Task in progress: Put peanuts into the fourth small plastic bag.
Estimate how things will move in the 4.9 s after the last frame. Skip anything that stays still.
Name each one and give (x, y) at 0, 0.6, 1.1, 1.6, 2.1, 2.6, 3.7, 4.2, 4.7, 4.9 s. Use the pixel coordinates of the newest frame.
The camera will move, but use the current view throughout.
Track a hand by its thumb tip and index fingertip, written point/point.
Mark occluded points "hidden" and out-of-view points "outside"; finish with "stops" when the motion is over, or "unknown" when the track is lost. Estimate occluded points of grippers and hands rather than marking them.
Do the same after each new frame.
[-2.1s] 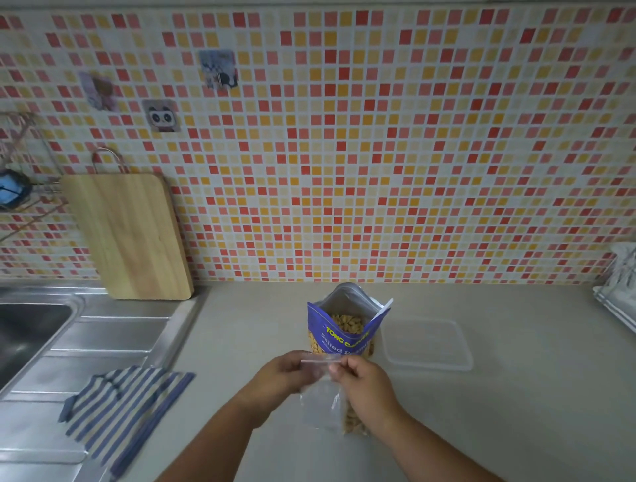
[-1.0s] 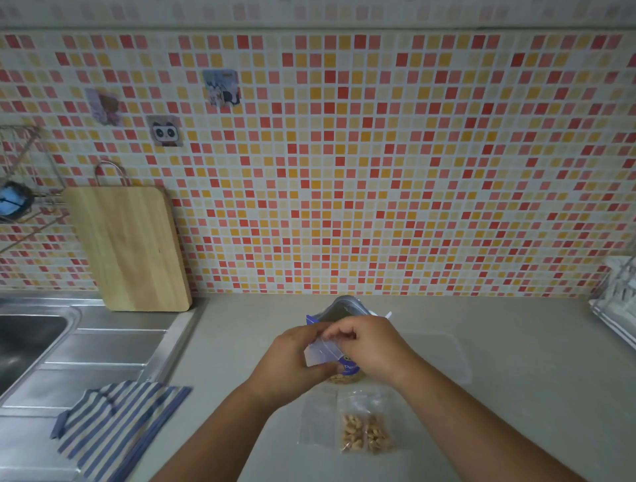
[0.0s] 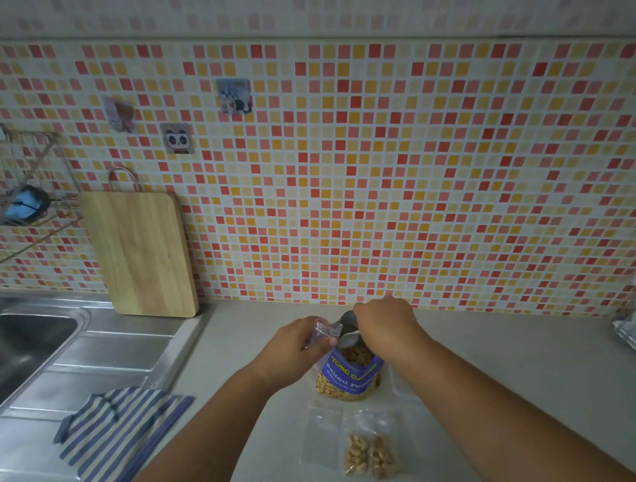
white plastic spoon: (349, 339) (359, 340) (367, 342) (387, 325) (377, 321) (360, 299) (351, 351) (372, 335) (376, 312) (362, 310)
small clear zip bag: (322, 334) (322, 328) (303, 315) (329, 329) (350, 329) (346, 314) (325, 318) (317, 315) (344, 320) (349, 321)
left hand: (335, 331)/(333, 323) (332, 325)/(333, 323) (315, 309)/(312, 298) (338, 335)/(333, 303) (357, 335)/(345, 311) (356, 315)/(339, 299) (338, 313)/(331, 310) (329, 311)/(322, 298) (349, 327)/(342, 302) (361, 326)/(350, 304)
right hand: (368, 326)/(365, 309) (350, 349)/(358, 336) (389, 336)/(388, 338) (422, 323)/(415, 325) (402, 312)/(392, 303) (370, 272)/(357, 276) (359, 338)/(368, 333) (403, 335)/(395, 334) (400, 296)/(400, 302) (369, 291)/(368, 298)

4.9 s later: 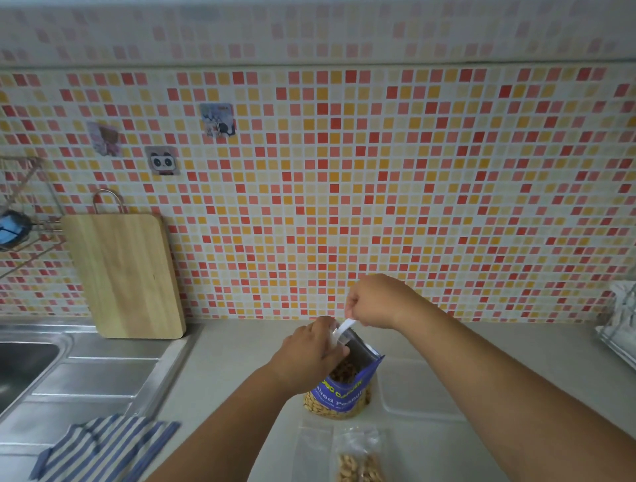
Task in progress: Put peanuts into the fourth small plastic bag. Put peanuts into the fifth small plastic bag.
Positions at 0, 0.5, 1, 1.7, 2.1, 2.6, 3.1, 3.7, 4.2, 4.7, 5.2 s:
white plastic spoon: (344, 327) (348, 352) (354, 356) (364, 364) (364, 364) (364, 364) (364, 364) hidden hidden hidden (342, 353)
small clear zip bag: (333, 338) (296, 340) (317, 371) (349, 480) (333, 458) (328, 464) stops
small clear zip bag: (312, 454) (312, 454) (312, 454) (312, 454) (289, 448) (297, 443) (312, 402) (322, 385) (318, 375) (308, 361) (303, 346)
left hand: (346, 343)/(335, 320) (303, 309)/(312, 321) (317, 328)/(340, 307) (307, 421)/(302, 405) (280, 430)/(282, 420) (301, 436)/(304, 398) (319, 386)/(300, 394) (321, 384)/(316, 373) (342, 381)/(336, 337) (324, 365)/(323, 343) (320, 346)/(318, 338)
right hand: (352, 307)/(352, 314) (367, 337)/(357, 328) (328, 327)/(323, 338) (339, 439)/(345, 450) (340, 429)/(340, 436) (310, 416)/(314, 427) (330, 369)/(321, 381) (332, 372)/(316, 372) (343, 357)/(311, 344) (361, 353)/(357, 345) (354, 341)/(353, 334)

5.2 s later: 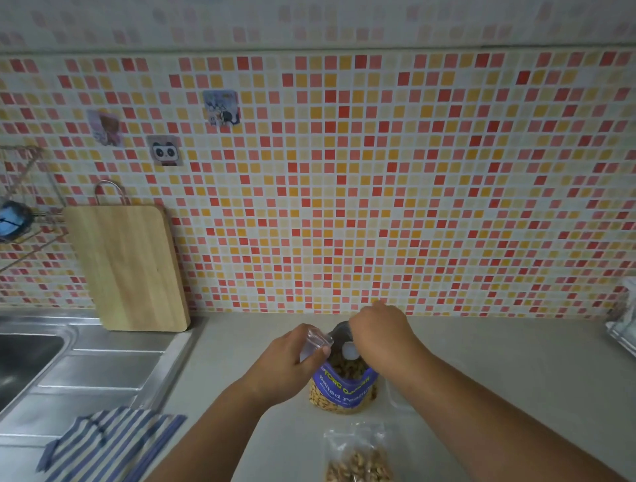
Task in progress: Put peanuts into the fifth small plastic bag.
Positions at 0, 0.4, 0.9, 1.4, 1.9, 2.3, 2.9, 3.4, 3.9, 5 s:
white plastic spoon: (351, 349) (354, 352) (357, 355) (374, 346) (376, 333) (365, 330) (371, 307) (365, 332) (361, 351) (348, 318)
small clear zip bag: (314, 344) (316, 340) (301, 330) (316, 339) (332, 342) (345, 342) (318, 320) (322, 325) (302, 320) (339, 332)
left hand: (329, 342)/(326, 334) (328, 337)/(326, 333) (316, 323)/(317, 320) (329, 341)/(322, 313) (341, 348)/(333, 320) (353, 349)/(339, 324) (334, 311)/(329, 306) (335, 312)/(334, 325) (315, 301)/(312, 303) (354, 330)/(339, 309)
right hand: (362, 336)/(361, 329) (348, 364)/(356, 347) (377, 348)/(381, 360) (403, 331)/(391, 338) (405, 318)/(392, 322) (382, 308)/(379, 315) (383, 290)/(379, 278) (350, 363)/(354, 346) (391, 350)/(384, 355) (356, 298)/(350, 298)

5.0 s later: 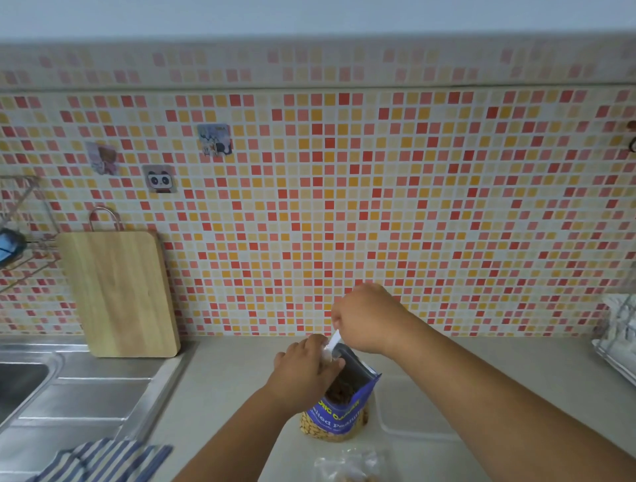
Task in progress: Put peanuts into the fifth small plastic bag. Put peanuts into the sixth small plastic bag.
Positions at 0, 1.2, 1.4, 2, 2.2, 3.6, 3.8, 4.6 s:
white plastic spoon: (333, 341) (357, 390) stops
small clear zip bag: (328, 469) hidden hidden hidden hidden outside (324, 478) (318, 417)
small clear zip bag: (326, 355) (326, 374) (329, 378) (329, 391) (331, 391) outside outside outside
left hand: (341, 352)/(327, 332) (320, 325)/(325, 335) (324, 328)/(329, 337) (328, 330)/(337, 338) (323, 330)/(334, 336) (275, 458)/(280, 469) (285, 462)/(282, 455) (316, 378)/(325, 383)
right hand: (341, 321)/(336, 321) (340, 323)/(340, 335) (345, 324)/(343, 326) (335, 329)/(335, 336) (335, 327)/(334, 339) (338, 462)/(336, 469) (333, 466)/(333, 467) (325, 370)/(323, 379)

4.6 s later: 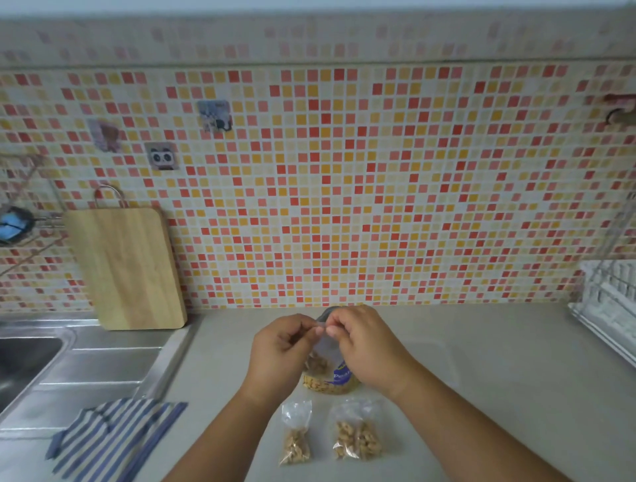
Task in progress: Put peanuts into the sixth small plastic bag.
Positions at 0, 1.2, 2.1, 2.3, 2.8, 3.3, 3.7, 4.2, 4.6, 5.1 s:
small clear zip bag: (322, 356) (319, 408) (320, 442) stops
small clear zip bag: (344, 431) (344, 431) (351, 415) (339, 405) (328, 377) (333, 366) (330, 359) (325, 414) (335, 439) (335, 439)
small clear zip bag: (369, 432) (369, 432) (369, 432) (369, 432) (369, 432) (369, 432) (369, 432) (369, 432) (366, 424) (362, 406)
left hand: (319, 327)/(328, 330) (307, 378)/(309, 383) (309, 405)/(299, 385) (327, 387)/(330, 386) (327, 356)/(327, 352) (328, 344)/(335, 343) (321, 338)/(326, 341) (317, 384)/(320, 387) (310, 408)/(321, 408) (335, 394)/(334, 389)
right hand: (327, 320)/(325, 328) (353, 390)/(361, 400) (346, 404)/(353, 413) (343, 398)/(343, 400) (340, 348)/(338, 353) (335, 338)/(334, 341) (348, 334)/(346, 343) (363, 392)/(369, 396) (367, 404)/(386, 408) (358, 404)/(372, 408)

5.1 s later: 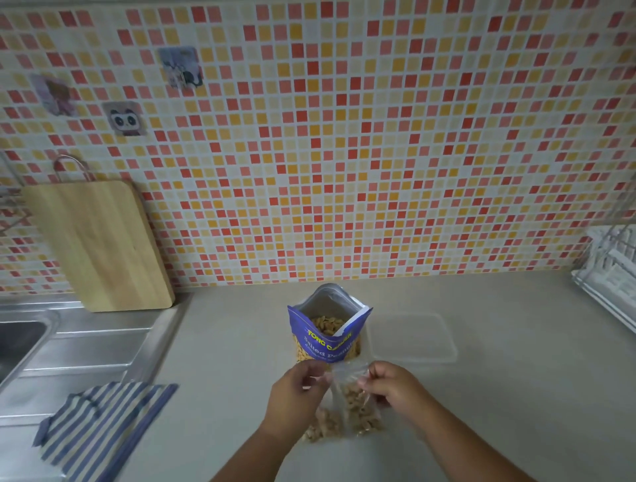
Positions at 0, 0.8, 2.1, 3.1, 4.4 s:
small clear zip bag: (356, 393) (334, 379) (341, 416) (351, 429) hidden
small clear zip bag: (368, 422) (368, 422) (368, 412) (334, 386) (345, 396)
left hand: (329, 375)/(327, 370) (325, 343)/(335, 348) (321, 382)/(327, 390) (333, 364)/(339, 368) (329, 367)/(334, 370)
right hand: (353, 384)/(367, 388) (337, 339)/(336, 346) (368, 393)/(378, 394) (338, 365)/(340, 359) (355, 391)/(349, 391)

